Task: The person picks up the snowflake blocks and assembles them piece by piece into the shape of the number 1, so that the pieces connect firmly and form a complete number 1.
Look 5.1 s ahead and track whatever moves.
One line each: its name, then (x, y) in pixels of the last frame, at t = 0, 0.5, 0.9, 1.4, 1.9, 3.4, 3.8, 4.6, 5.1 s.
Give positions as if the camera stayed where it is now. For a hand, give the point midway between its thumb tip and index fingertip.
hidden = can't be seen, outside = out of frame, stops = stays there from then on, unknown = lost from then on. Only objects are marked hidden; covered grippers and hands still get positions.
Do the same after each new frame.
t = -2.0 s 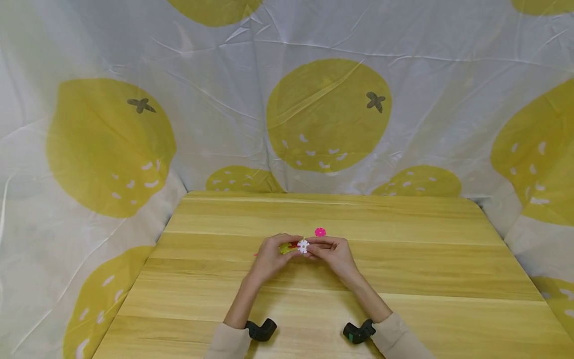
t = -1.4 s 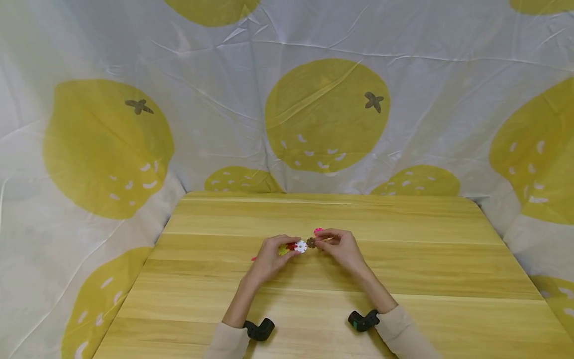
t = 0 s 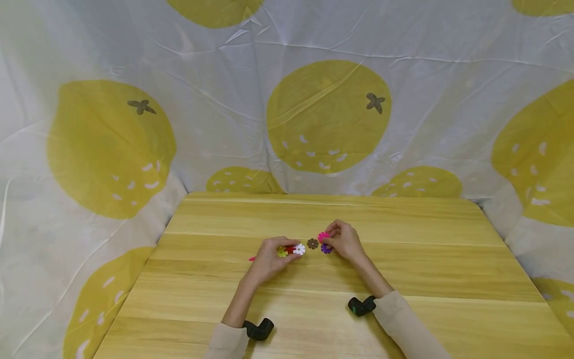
pink snowflake block: (324, 237) (315, 247) (314, 249) (313, 249) (312, 247) (311, 248) (310, 248) (300, 248) (298, 249)
right hand: (318, 237) (308, 247) (307, 248) (306, 250) (306, 246) (309, 246) (309, 246) (325, 244) (322, 250)

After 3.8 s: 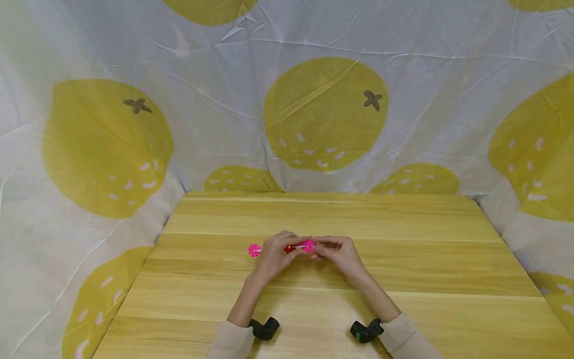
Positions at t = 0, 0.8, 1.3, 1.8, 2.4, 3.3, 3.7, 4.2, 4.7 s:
multicolored snowflake block chain: (284, 249) (276, 250) stops
pink snowflake block: (309, 246) (298, 246) (296, 247) (297, 247) (300, 246) (300, 245) (299, 246) (297, 244) (295, 243)
purple snowflake block: (325, 246) (325, 246) (325, 246) (322, 243) (312, 244) (309, 242) (306, 244) stops
right hand: (308, 244) (323, 242) (320, 248) (317, 242) (307, 244) (304, 244) (303, 244) (302, 242) (301, 239)

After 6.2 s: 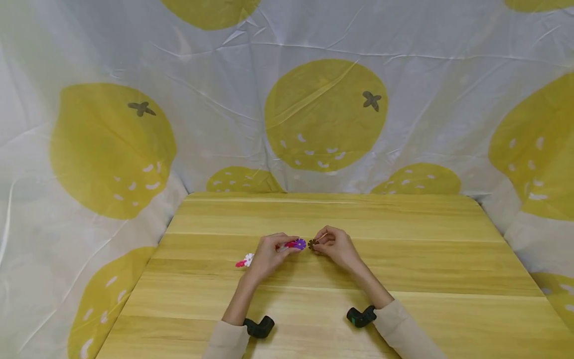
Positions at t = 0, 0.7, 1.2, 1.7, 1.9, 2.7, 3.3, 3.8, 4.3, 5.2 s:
multicolored snowflake block chain: (273, 251) (272, 252) (273, 251) (278, 249) (279, 246) (291, 248) (302, 246) (312, 240) (318, 238) (321, 240)
pink snowflake block: (291, 244) (290, 245) (290, 245) (296, 243) (298, 240) (293, 227) (300, 227) (311, 220) (318, 220) (321, 223)
purple snowflake block: (300, 243) (299, 245) (299, 245) (304, 243) (304, 237) (294, 219) (300, 220) (311, 213) (318, 214) (320, 217)
brown snowflake block: (313, 244) (309, 243) (308, 244) (312, 240) (312, 233) (294, 212) (300, 212) (311, 207) (318, 208) (322, 212)
left hand: (294, 246) (294, 246) (295, 247) (298, 245) (295, 237) (287, 224) (295, 229) (304, 240) (312, 239) (315, 246)
right hand: (310, 245) (304, 243) (303, 244) (307, 239) (310, 233) (296, 239) (298, 237) (308, 231) (315, 230) (315, 236)

